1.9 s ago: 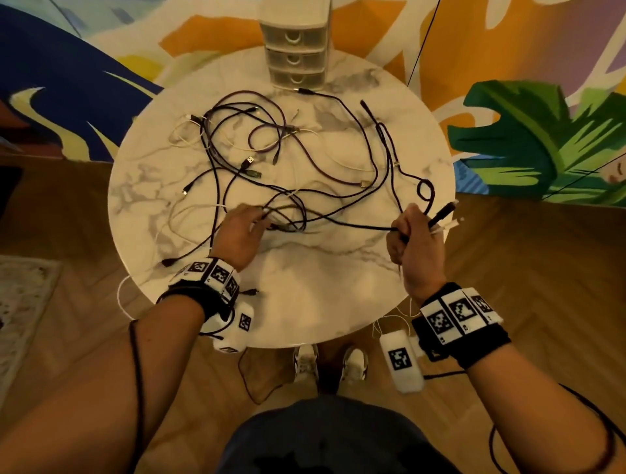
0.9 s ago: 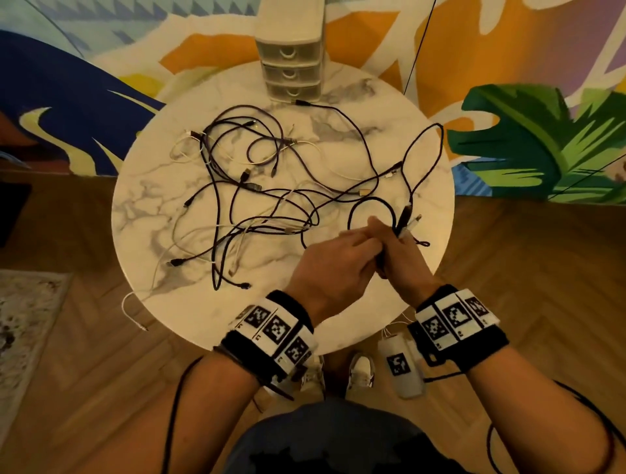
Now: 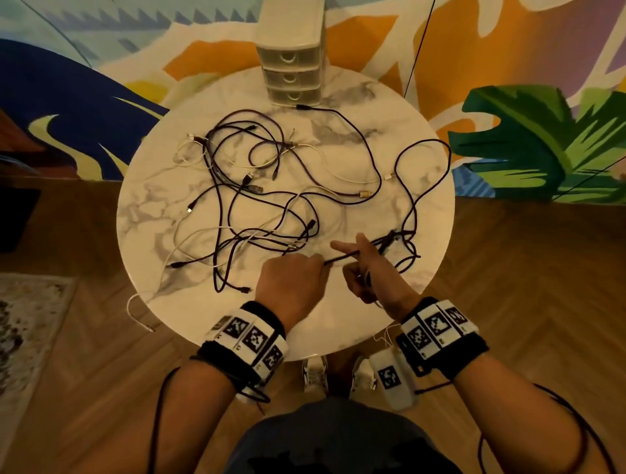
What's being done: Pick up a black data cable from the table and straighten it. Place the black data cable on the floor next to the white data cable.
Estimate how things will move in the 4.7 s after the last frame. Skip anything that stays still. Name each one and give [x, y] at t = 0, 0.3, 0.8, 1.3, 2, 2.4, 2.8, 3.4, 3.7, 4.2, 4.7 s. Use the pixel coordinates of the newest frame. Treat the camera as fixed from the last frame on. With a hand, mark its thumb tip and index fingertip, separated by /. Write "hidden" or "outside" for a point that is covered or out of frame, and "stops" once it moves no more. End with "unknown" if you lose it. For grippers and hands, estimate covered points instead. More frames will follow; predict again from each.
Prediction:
black data cable: [412, 205] [410, 208] [427, 231] [591, 299] [563, 414] outside outside outside outside [624, 285] [586, 295]
white data cable: [384, 330] [406, 238] [423, 322] [542, 367] [531, 378] outside outside outside [616, 349] [625, 279] [560, 300]
left hand: [331, 259]/[315, 267] [301, 287]/[297, 292] [341, 342]/[335, 336] outside [462, 318]/[455, 311] outside outside outside outside outside outside
right hand: [359, 236]/[330, 244] [363, 229]/[329, 256] [465, 214]/[420, 233] outside/[619, 322] outside outside [595, 307]/[619, 339] outside outside [587, 333]/[584, 357] [607, 344]/[598, 354]

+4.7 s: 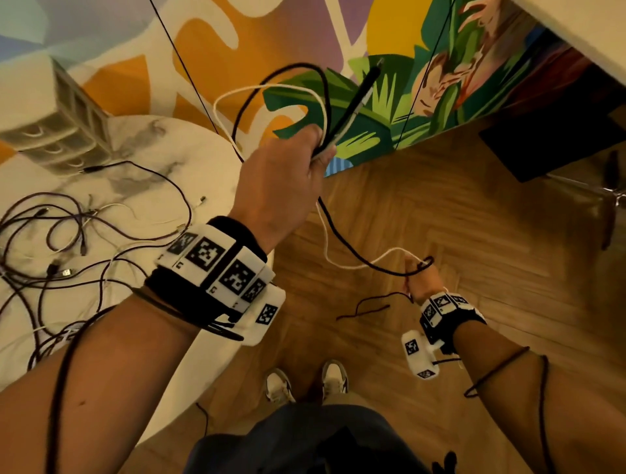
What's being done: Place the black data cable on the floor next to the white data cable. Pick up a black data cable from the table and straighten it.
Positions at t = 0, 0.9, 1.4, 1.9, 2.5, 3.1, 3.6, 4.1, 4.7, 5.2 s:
black data cable: [342, 241] [347, 235] [353, 253] [347, 253] [339, 230] [295, 348] [265, 348] [249, 350] [235, 359] [175, 385]
white data cable: [328, 254] [336, 241] [342, 282] [342, 248] [308, 333] [288, 335] [255, 342] [244, 344] [245, 348] [197, 379]
black data cable with thick plug: [161, 245] [161, 245] [161, 245] [161, 245] [161, 245] [161, 245] [161, 245] [161, 245] [153, 244] [130, 251]
left hand: [332, 144]/[317, 160] [340, 127]/[329, 141] [381, 184]/[371, 186] [326, 153]/[326, 193] [340, 274]/[348, 276] [294, 254]/[284, 256] [271, 266]/[268, 264] [237, 286]/[241, 277] [87, 392]/[87, 391] [148, 345]/[150, 330]
right hand: [409, 261]/[403, 273] [393, 285]/[397, 290] [376, 238]/[356, 228] [371, 277]/[373, 294] [306, 230]/[289, 262] [273, 272]/[267, 283] [242, 277]/[243, 300] [247, 294]/[243, 292] [210, 305]/[198, 293] [151, 315]/[154, 348]

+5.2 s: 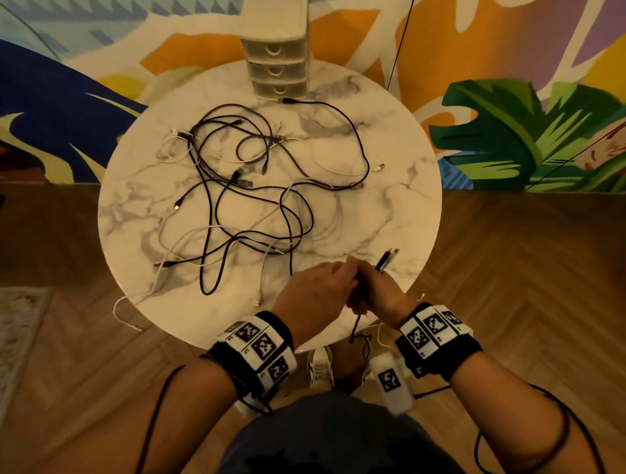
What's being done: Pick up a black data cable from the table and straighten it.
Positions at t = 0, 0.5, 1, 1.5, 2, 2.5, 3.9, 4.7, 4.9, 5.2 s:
black data cable: [355, 327] [393, 303] [425, 323] [404, 334] [399, 327] [386, 322] [406, 313] hidden hidden hidden
white data cable: [379, 332] [406, 309] [417, 310] [407, 317] [406, 313] [397, 315] [419, 298] hidden hidden hidden
black data cable with thick plug: [291, 186] [309, 223] [307, 229] [290, 234] [283, 232] [280, 233] [314, 228] [344, 263] [341, 270] [326, 250]
left hand: [352, 282]/[354, 269] [315, 290]/[308, 292] [333, 261]/[315, 273] [313, 275]/[313, 271] [213, 273]/[202, 256] [209, 198]/[206, 203] [383, 230]/[369, 235] [345, 262]/[336, 269] [343, 268]/[335, 270] [289, 233]/[286, 229]
right hand: [349, 255]/[347, 286] [421, 211]/[420, 244] [428, 222]/[402, 224] [388, 255]/[401, 282] [385, 253]/[396, 282] [368, 248]/[378, 275] [382, 214]/[376, 238] [373, 241]/[364, 221] [366, 264]/[364, 274] [385, 257]/[380, 262]

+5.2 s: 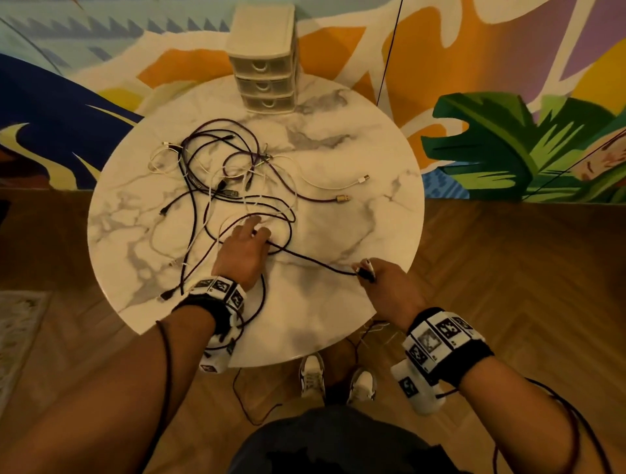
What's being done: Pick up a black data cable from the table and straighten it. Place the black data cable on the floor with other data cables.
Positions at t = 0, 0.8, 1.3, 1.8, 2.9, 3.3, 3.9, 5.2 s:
black data cable: hidden [408, 344] [414, 347] [438, 354] hidden hidden hidden hidden
white data cable: hidden [401, 312] [412, 316] [430, 320] [470, 348] [449, 343] [437, 325] [473, 319]
black data cable with thick plug: [313, 260] [425, 279] [456, 290] [441, 301] [470, 360] [458, 349] [427, 341] [522, 268]
left hand: [267, 245]/[266, 241] [417, 271]/[399, 272] [472, 264]/[456, 261] [488, 274]/[483, 275] [549, 309]/[549, 263] [485, 291]/[480, 292] [493, 273]/[472, 249] [576, 222]/[570, 221]
right hand: [359, 270]/[355, 275] [442, 282]/[433, 281] [462, 294]/[456, 319] [505, 286]/[477, 285] [460, 283]/[448, 280] [437, 292]/[454, 287] [428, 264]/[426, 267] [474, 276]/[488, 297]

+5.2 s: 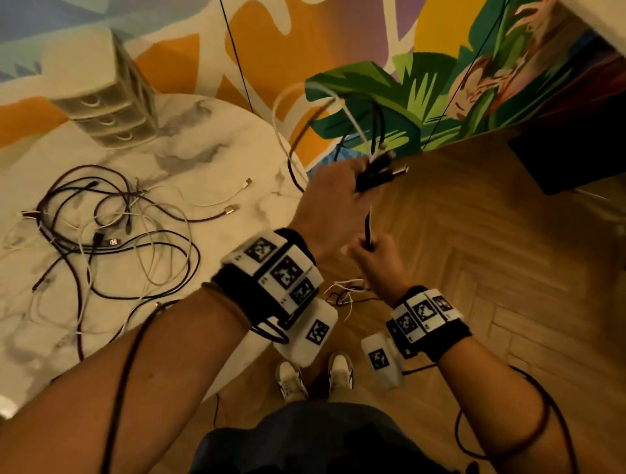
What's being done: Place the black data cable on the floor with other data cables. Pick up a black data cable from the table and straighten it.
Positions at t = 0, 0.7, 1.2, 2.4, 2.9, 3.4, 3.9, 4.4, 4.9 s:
white data cable: [344, 288] [382, 186] [375, 124] [360, 286] [345, 311] [316, 317] [293, 312] hidden hidden
black data cable with thick plug: [368, 227] [377, 196] [373, 248] [377, 290] [362, 309] [326, 315] [308, 323] [289, 338] [293, 319]
black data cable with metal plug: [77, 288] [77, 288] [77, 288] [77, 288] [77, 288] [77, 288] [66, 312] [100, 330] [159, 235]
left hand: [381, 175]/[381, 174] [357, 74]/[354, 78] [393, 183]/[395, 176] [402, 216]/[385, 218] [392, 228]/[368, 236] [334, 230]/[330, 243] [187, 351]/[175, 341] [254, 309]/[252, 307] [113, 253]/[112, 269]
right hand: [345, 246]/[356, 261] [394, 270]/[394, 284] [359, 299]/[373, 244] [362, 238]/[361, 231] unknown

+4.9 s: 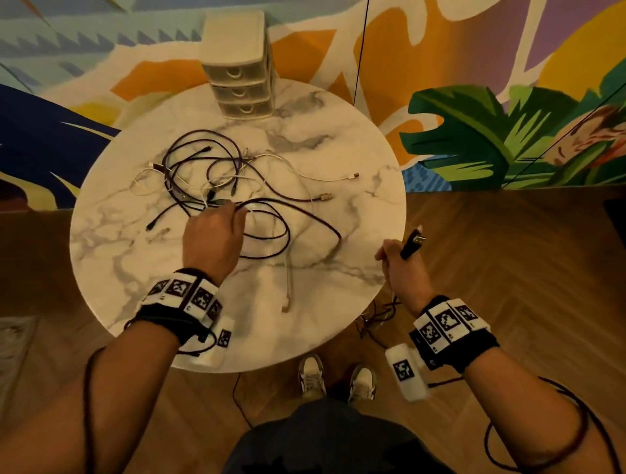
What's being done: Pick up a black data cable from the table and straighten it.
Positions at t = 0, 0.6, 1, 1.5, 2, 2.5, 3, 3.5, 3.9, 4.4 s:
black data cable with thick plug: [379, 317] [364, 314] [381, 283] hidden hidden hidden [374, 317] [378, 332] [386, 343] [399, 336]
black data cable with metal plug: [284, 203] [294, 260] [312, 233] [336, 223] [278, 242] [274, 277] [313, 253] [344, 256] [418, 263] [398, 271]
left hand: [243, 209]/[233, 223] [247, 277]/[247, 279] [243, 264]/[245, 260] [280, 237]/[277, 241] [222, 241]/[225, 237] [213, 273]/[214, 271] [231, 283]/[231, 282] [284, 265]/[279, 267] [335, 246]/[339, 249] [382, 243]/[387, 246]
right hand: [387, 238]/[375, 256] [338, 232]/[347, 259] [392, 197]/[388, 221] [287, 229]/[280, 238] [306, 233]/[317, 258] [323, 273]/[334, 293] [400, 220]/[395, 243] [399, 246]/[394, 264] [460, 284]/[458, 298] [437, 249]/[417, 243]

